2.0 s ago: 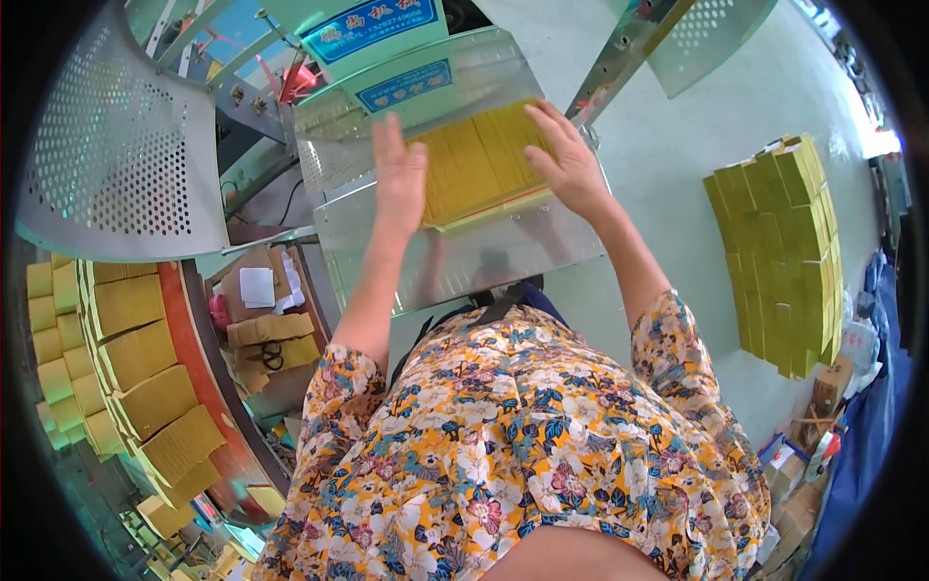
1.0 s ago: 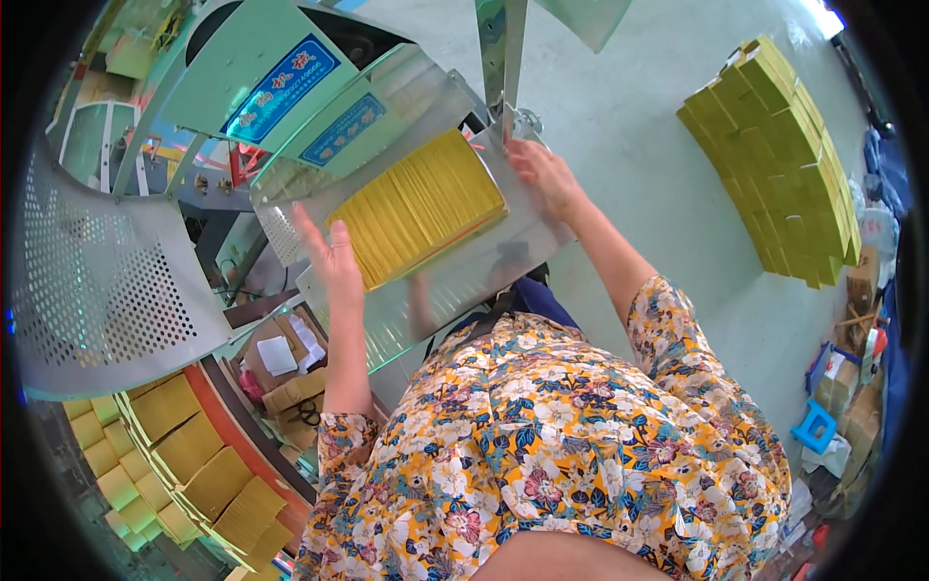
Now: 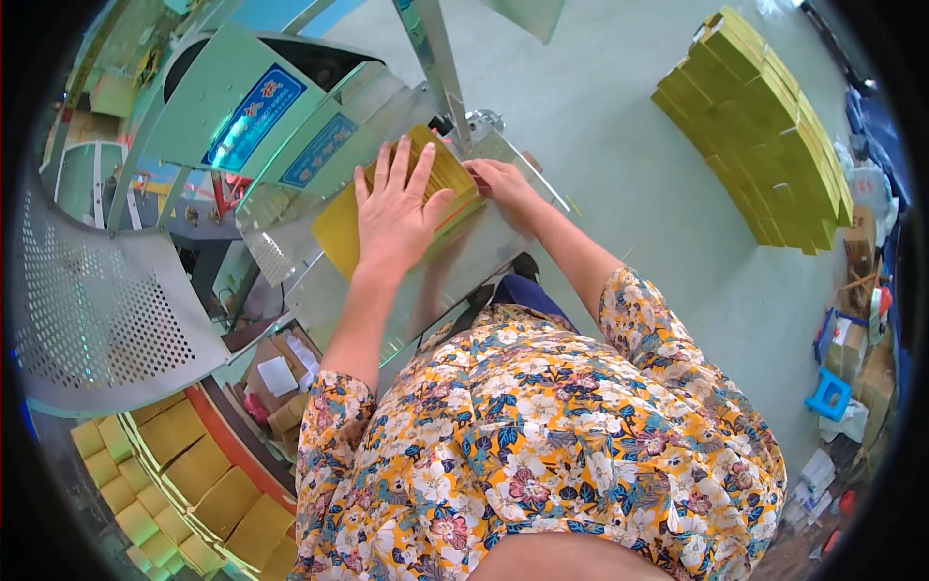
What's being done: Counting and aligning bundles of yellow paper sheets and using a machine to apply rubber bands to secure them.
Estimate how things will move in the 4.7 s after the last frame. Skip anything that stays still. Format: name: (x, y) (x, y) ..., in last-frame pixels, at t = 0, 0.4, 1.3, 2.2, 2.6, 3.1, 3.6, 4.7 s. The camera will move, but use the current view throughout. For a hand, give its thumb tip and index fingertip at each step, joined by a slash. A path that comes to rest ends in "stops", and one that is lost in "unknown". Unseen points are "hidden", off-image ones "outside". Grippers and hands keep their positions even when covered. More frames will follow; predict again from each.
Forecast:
yellow paper bundle with red band: (399, 202) (387, 199) (401, 201) (401, 201) (402, 202) (406, 201) (409, 200) (427, 262)
left hand: (451, 194)/(430, 147) (444, 187)/(427, 141) (345, 254)/(352, 252) (327, 237)/(346, 235) (328, 236)/(349, 236) (331, 237)/(348, 230) (341, 239)/(350, 222) (366, 292)/(360, 274)
right hand: (478, 163)/(460, 171) (471, 179)/(459, 175) (469, 160)/(461, 156) (469, 170)/(468, 159) (464, 173)/(465, 164) (469, 152)/(468, 160) (472, 149)/(462, 156) (496, 212)/(486, 204)

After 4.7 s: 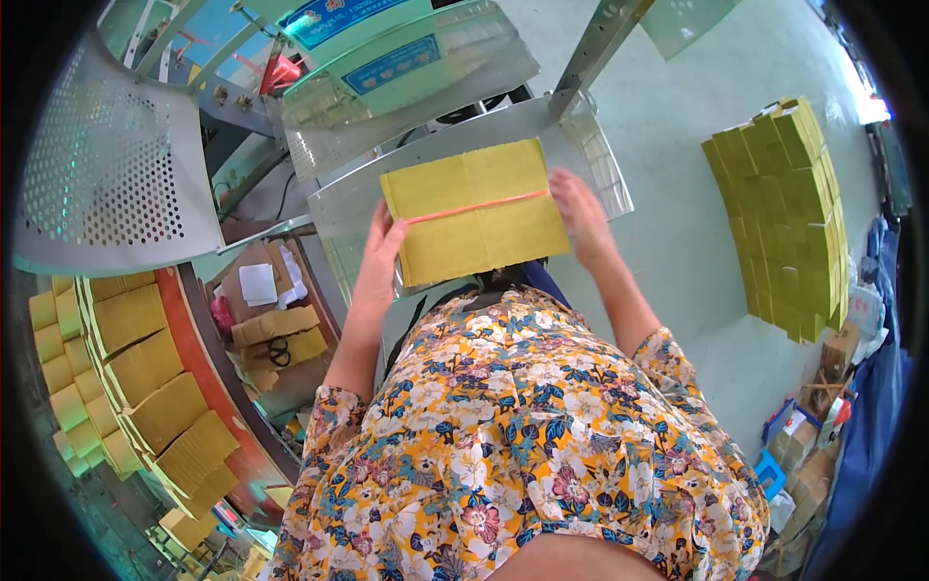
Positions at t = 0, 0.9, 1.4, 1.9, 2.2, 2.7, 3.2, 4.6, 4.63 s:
yellow paper bundle with red band: (475, 211) (442, 209) (432, 203) (446, 199) (450, 198) (444, 199) (457, 198) (503, 203) (503, 202)
left hand: (402, 221)/(396, 201) (336, 203)/(354, 196) (454, 243)/(440, 198) (535, 239)/(542, 200) (541, 236)/(546, 198) (532, 238)/(537, 211) (359, 191)/(380, 190) (429, 182)/(440, 191) (427, 179)/(440, 187)
right hand: (561, 187)/(549, 176) (567, 179)/(551, 174) (522, 233)/(520, 219) (539, 229)/(539, 223) (538, 235)/(538, 221) (539, 238)/(533, 223) (557, 185)/(544, 173) (572, 183)/(561, 186) (572, 182)/(561, 186)

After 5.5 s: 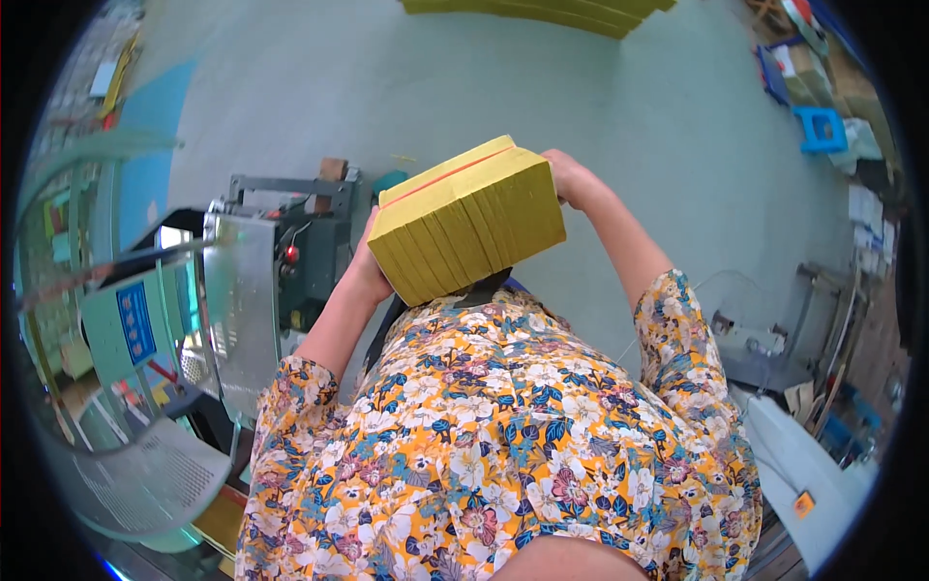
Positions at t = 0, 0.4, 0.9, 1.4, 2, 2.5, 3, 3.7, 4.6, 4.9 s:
yellow paper bundle with red band: (464, 218) (488, 123) (617, 53) outside outside outside outside outside hidden hidden
left hand: (382, 202)/(421, 205) (404, 70)/(443, 81) outside outside outside outside outside (632, 4)/(612, 10) (665, 205)/(666, 205) (692, 177)/(690, 179)
right hand: (519, 175)/(529, 187) (560, 111)/(547, 119) (675, 69)/(661, 64) outside outside outside outside (675, 9)/(676, 15) (565, 52)/(572, 47) (539, 60)/(541, 57)

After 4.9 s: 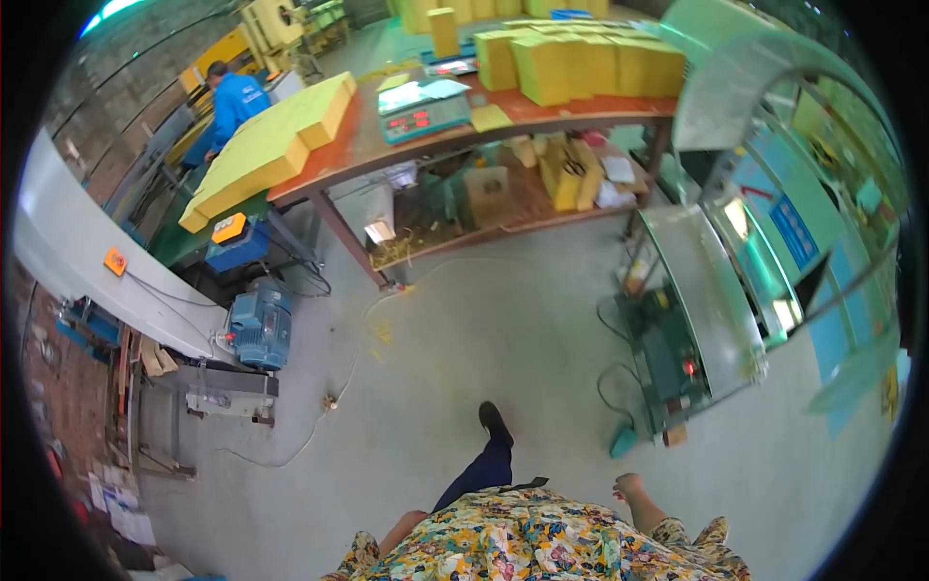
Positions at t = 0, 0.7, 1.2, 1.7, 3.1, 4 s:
left hand: (440, 515)/(434, 513) (417, 290)/(418, 292) (433, 144)/(433, 143) (441, 91)/(446, 95) (436, 101)/(435, 99) (434, 95)/(435, 99)
right hand: (611, 483)/(610, 486) (519, 274)/(516, 281) (491, 119)/(490, 121) (473, 101)/(471, 107) (452, 98)/(447, 97) (448, 101)/(445, 98)

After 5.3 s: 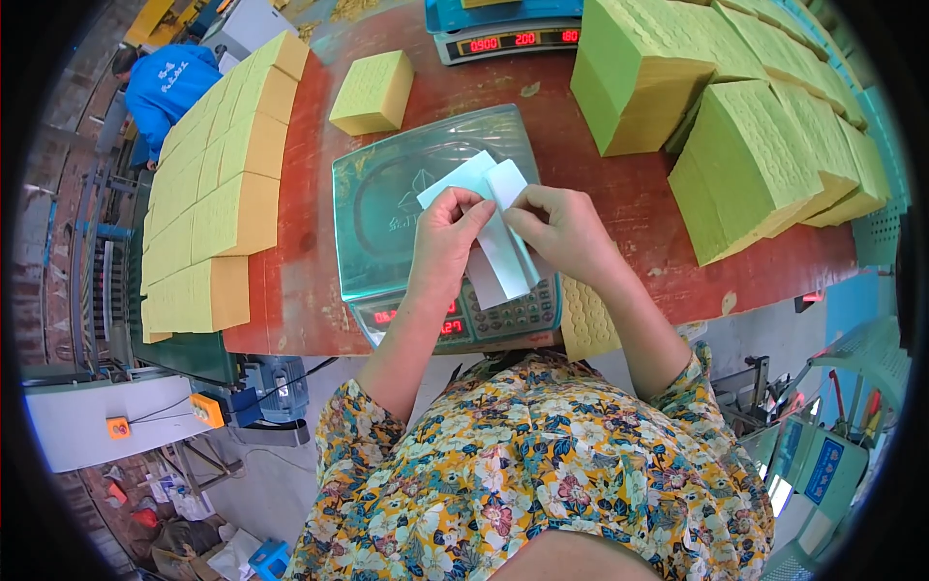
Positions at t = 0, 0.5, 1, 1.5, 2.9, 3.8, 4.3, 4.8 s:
thick stack of yellow paper sheets: (740, 170) (740, 170) (740, 170) (740, 170) (720, 188) (736, 300) (745, 465) (724, 501)
white paper sheet: (489, 250) (475, 240) (566, 254) (724, 108) (723, 131) hidden hidden (755, 453)
white paper sheet: (517, 211) (521, 225) (653, 280) (676, 313) (711, 267) (727, 378) (720, 501) (700, 536)
left hand: (491, 204)/(486, 207) (466, 209)/(439, 165) (521, 223)/(521, 195) (707, 65)/(704, 64) (756, 129)/(737, 99) (759, 237)/(740, 201) (751, 439)/(758, 438) (746, 465)/(745, 461)
right hand: (516, 211)/(519, 214) (515, 215)/(524, 215) (682, 287)/(692, 272) (701, 310)/(703, 290) (733, 264)/(728, 252) (737, 389)/(738, 380) (718, 511)/(721, 510) (704, 541)/(709, 530)

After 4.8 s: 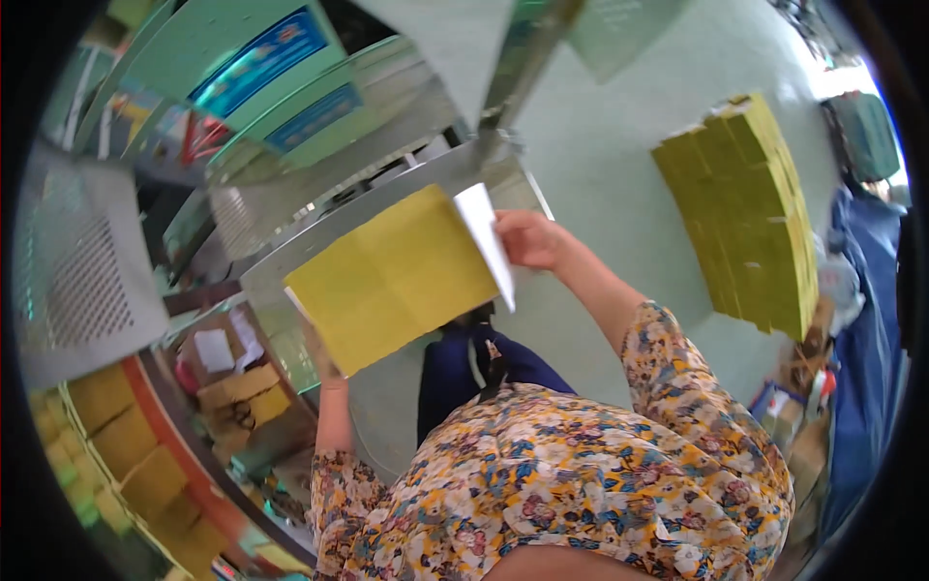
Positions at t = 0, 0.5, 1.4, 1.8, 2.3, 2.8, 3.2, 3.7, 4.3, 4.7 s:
thick stack of yellow paper sheets: (392, 279) (406, 285) (400, 283) (397, 282) (397, 285) (397, 283) (377, 256) (420, 190) (433, 167) (412, 176)
white paper sheet: (486, 243) (492, 232) (486, 232) (476, 231) (479, 226) (481, 222) (468, 181) hidden hidden hidden
left hand: (316, 306)/(325, 280) (317, 334)/(321, 309) (304, 335)/(323, 310) (304, 332)/(324, 308) (308, 323)/(329, 301) (305, 321)/(325, 304) (300, 307)/(310, 291) (352, 257)/(347, 237) (369, 227)/(364, 204) (357, 226)/(355, 207)
right hand: (496, 227)/(474, 222) (487, 233)/(475, 232) (482, 218)/(467, 223) (479, 226)/(466, 220) (482, 223)/(469, 219) (493, 217)/(480, 217) (466, 214)/(449, 205) (509, 160)/(510, 159) (331, 296)/(268, 221) (330, 245)/(286, 178)

